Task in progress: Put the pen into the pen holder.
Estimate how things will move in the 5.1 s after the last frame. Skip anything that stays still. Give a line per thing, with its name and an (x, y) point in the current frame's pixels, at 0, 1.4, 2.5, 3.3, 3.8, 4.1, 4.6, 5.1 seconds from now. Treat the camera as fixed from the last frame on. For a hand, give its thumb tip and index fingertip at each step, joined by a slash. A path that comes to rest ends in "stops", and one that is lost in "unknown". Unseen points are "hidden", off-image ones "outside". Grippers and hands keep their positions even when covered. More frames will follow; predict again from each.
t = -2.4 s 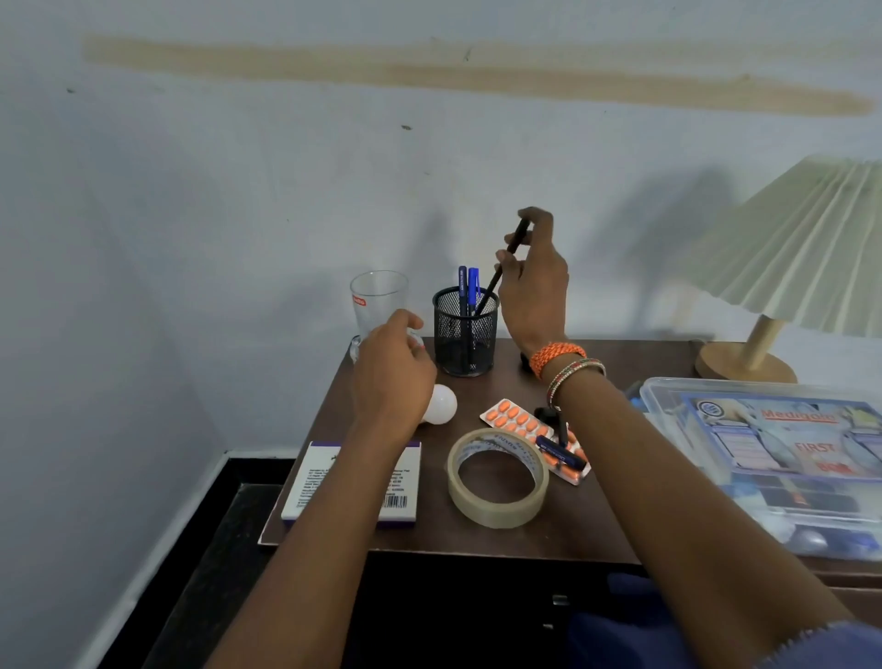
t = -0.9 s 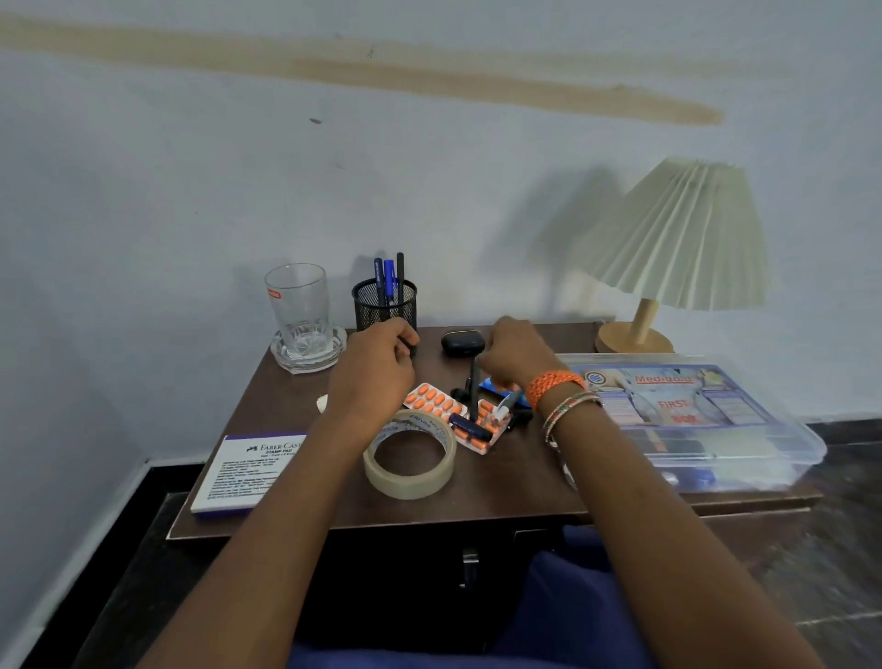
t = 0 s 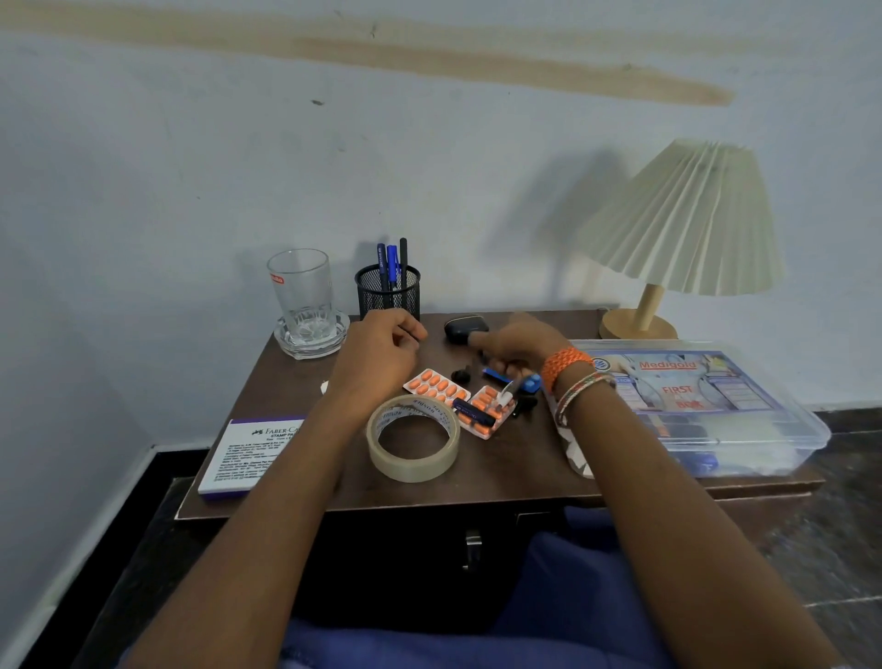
dark pen with blue tip: (480, 345) (429, 320) (447, 316) (441, 311) (440, 323) (470, 232) (381, 250) (376, 274)
dark blue pen cap: (473, 412) (467, 328) (508, 273) (459, 292) (454, 313) (511, 210) (389, 224) (378, 247)
left hand: (406, 333)/(427, 330) (421, 322)/(424, 319) (436, 320)/(438, 309) (440, 308)/(445, 315) (440, 318)/(448, 326) (392, 300)/(402, 308) (338, 301)/(343, 300) (340, 302)/(344, 301)
right hand: (471, 341)/(487, 356) (463, 327)/(471, 336) (510, 278)/(509, 254) (479, 271)/(458, 272) (459, 295)/(461, 288) (502, 215)/(523, 194) (391, 224)/(388, 193) (380, 244)/(379, 236)

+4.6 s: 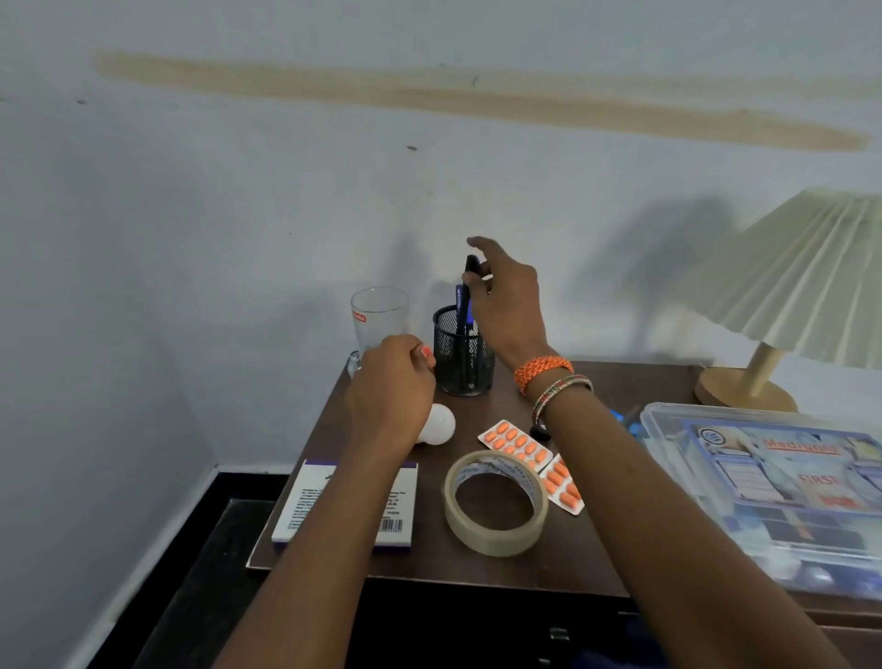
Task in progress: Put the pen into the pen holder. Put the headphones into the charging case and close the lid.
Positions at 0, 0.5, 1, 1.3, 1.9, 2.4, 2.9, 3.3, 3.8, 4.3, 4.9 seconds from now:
dark pen with blue tip: (467, 301) (452, 319) (483, 309) stops
dark blue pen cap: (471, 272) (454, 292) (461, 297) stops
black earbud charging case with orange interior: (539, 380) (539, 380) (539, 380) (539, 380) (539, 380) (537, 376) (529, 332) (486, 343) (488, 344) (501, 347) (498, 347)
left hand: (417, 348)/(421, 347) (419, 349)/(421, 347) (430, 354)/(438, 352) (452, 369)/(462, 358) (520, 409)/(530, 380) (493, 405)/(505, 383) (492, 361)/(492, 345) (493, 351)/(479, 317) (487, 357)/(463, 314) (501, 361)/(484, 289) (499, 367)/(484, 298)
right hand: (474, 272)/(473, 240) (458, 289)/(456, 281) (496, 269)/(473, 250) (593, 268)/(553, 260) (581, 386)/(560, 374) (532, 377)/(544, 369) (507, 351)/(529, 313) (503, 365)/(493, 321) (512, 344)/(513, 313) (532, 314)/(527, 315) (550, 420)/(529, 406)

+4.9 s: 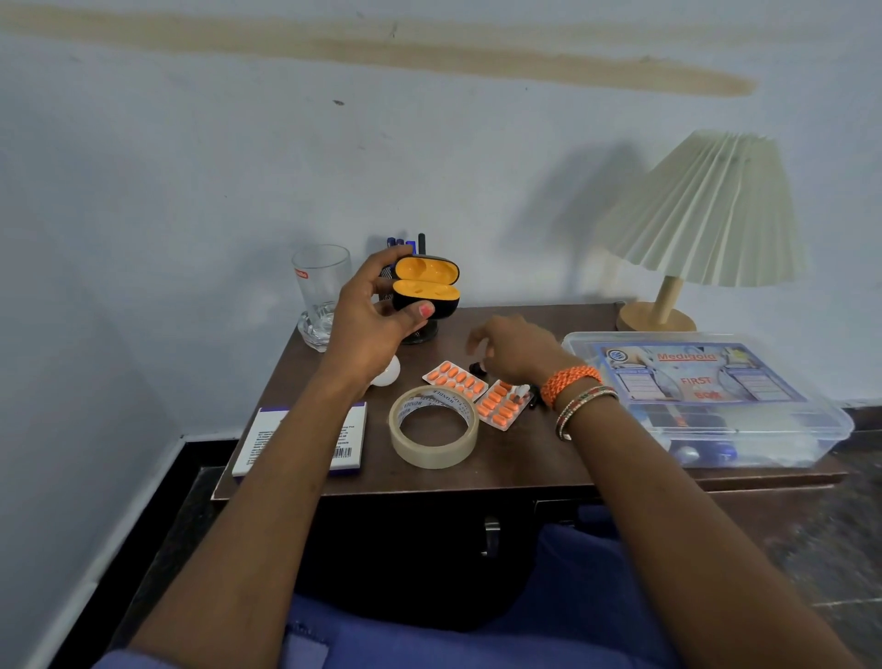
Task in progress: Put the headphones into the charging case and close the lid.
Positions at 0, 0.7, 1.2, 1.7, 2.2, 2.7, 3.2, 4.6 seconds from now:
black earbud: (477, 368) (475, 366) (488, 273) (453, 273) (443, 275) stops
right hand: (485, 356)/(467, 346) (481, 362)/(471, 357) (488, 290)/(477, 262) (457, 273)/(450, 257) (449, 276)/(445, 266) (451, 278)/(437, 265) (450, 281)/(442, 270) (452, 277)/(436, 263)

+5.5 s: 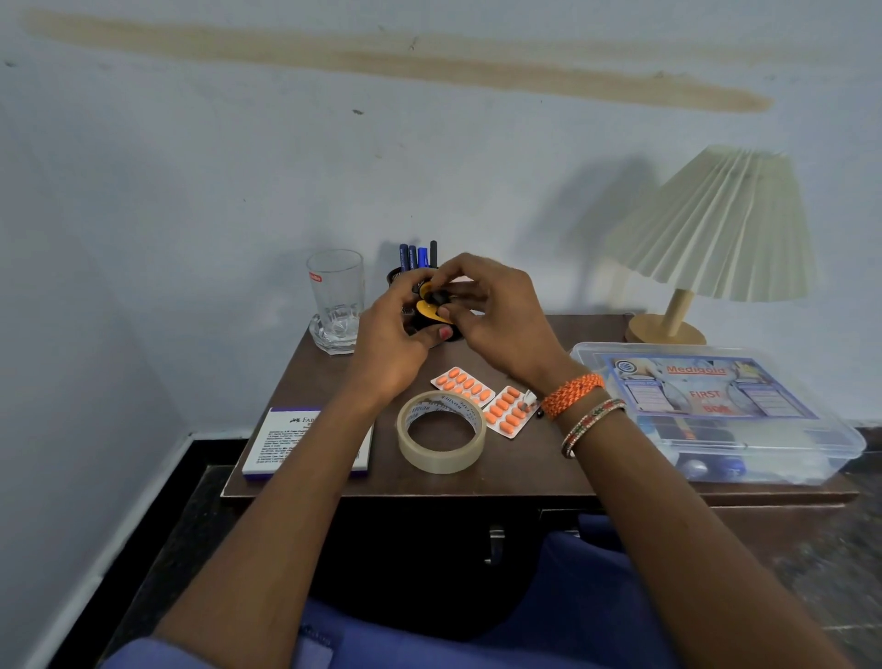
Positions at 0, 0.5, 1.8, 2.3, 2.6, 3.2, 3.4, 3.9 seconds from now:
black earbud charging case with orange interior: (430, 312) (435, 302) (464, 317) (456, 307) (450, 304) (447, 303) (450, 298) (476, 310)
black earbud: (436, 297) (424, 297) (456, 311) (446, 302) (441, 298) (437, 297) (439, 291) (462, 303)
black earbud: hidden hidden (545, 409) (483, 294) (477, 296) (465, 300) (468, 292) (494, 308)
left hand: (449, 326)/(441, 269) (442, 317)/(429, 264) (466, 337)/(458, 278) (463, 325)/(449, 269) (459, 320)/(441, 266) (456, 314)/(436, 267) (457, 311)/(433, 261) (476, 327)/(454, 272)
right hand: (449, 307)/(434, 287) (475, 304)/(442, 273) (538, 380)/(544, 362) (486, 297)/(483, 289) (483, 296)/(473, 288) (483, 319)/(450, 284) (511, 291)/(480, 262) (493, 281)/(485, 298)

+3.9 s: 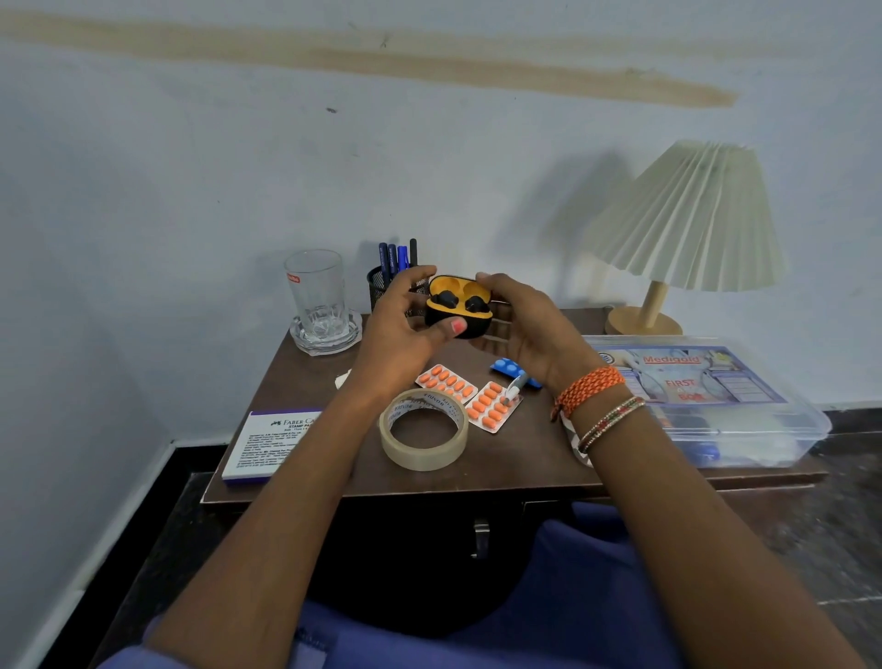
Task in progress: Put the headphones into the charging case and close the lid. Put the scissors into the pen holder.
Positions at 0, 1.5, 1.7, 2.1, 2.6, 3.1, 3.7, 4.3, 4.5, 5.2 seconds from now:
black earbud charging case with orange interior: (459, 306) (487, 275) (467, 295) (461, 325) stops
left hand: (460, 323)/(436, 269) (393, 325)/(402, 304) (392, 336)/(415, 316) (399, 334)/(423, 315) (395, 330)/(399, 303) (344, 314)/(341, 291) (348, 315)/(352, 301) (402, 328)/(423, 312) (418, 336)/(443, 321) (456, 358)/(478, 343)
right hand: (476, 277)/(468, 294) (497, 292)/(497, 256) (484, 302)/(478, 281) (468, 327)/(466, 311) (469, 321)/(471, 286) (429, 292)/(422, 262) (423, 292)/(427, 281) (517, 280)/(503, 276) (522, 337)/(519, 329) (510, 345)/(517, 335)

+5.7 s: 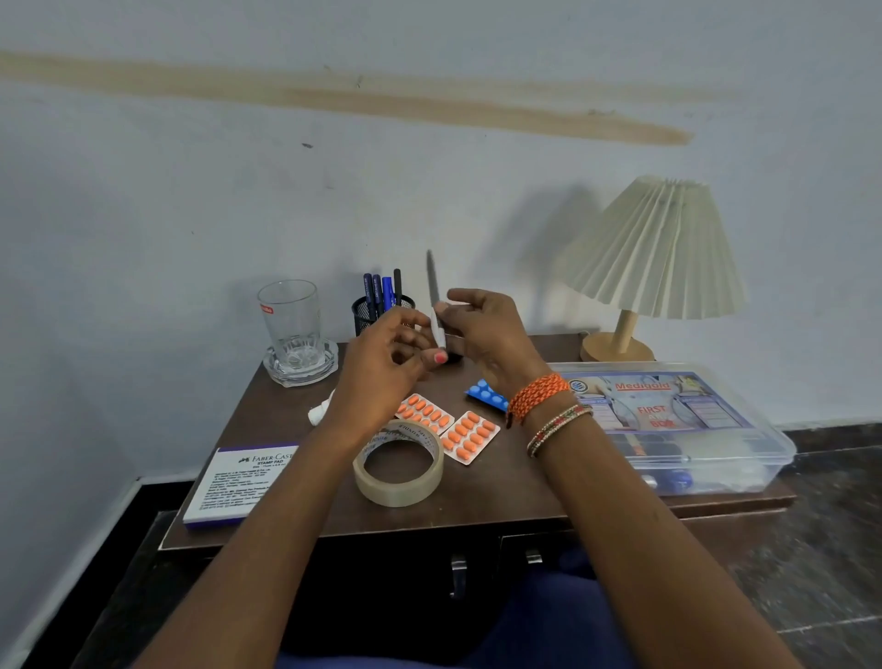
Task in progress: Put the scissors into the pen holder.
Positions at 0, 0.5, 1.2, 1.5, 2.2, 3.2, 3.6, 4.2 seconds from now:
grey pen with clear cap: (434, 292) (435, 299) (437, 255) (403, 277) (385, 319) (359, 264) (395, 258) (389, 317)
left hand: (441, 348)/(434, 319) (430, 351)/(428, 315) (355, 345)/(369, 329) (336, 337)/(347, 325) (334, 340)/(346, 325) (328, 305)/(337, 290) (303, 303)/(314, 294) (329, 338)/(344, 332)
right hand: (438, 309)/(444, 299) (432, 324)/(425, 312) (439, 254)/(462, 231) (415, 282)/(430, 236) (415, 299)/(403, 276) (415, 246)/(408, 234) (447, 244)/(446, 237) (417, 295)/(408, 277)

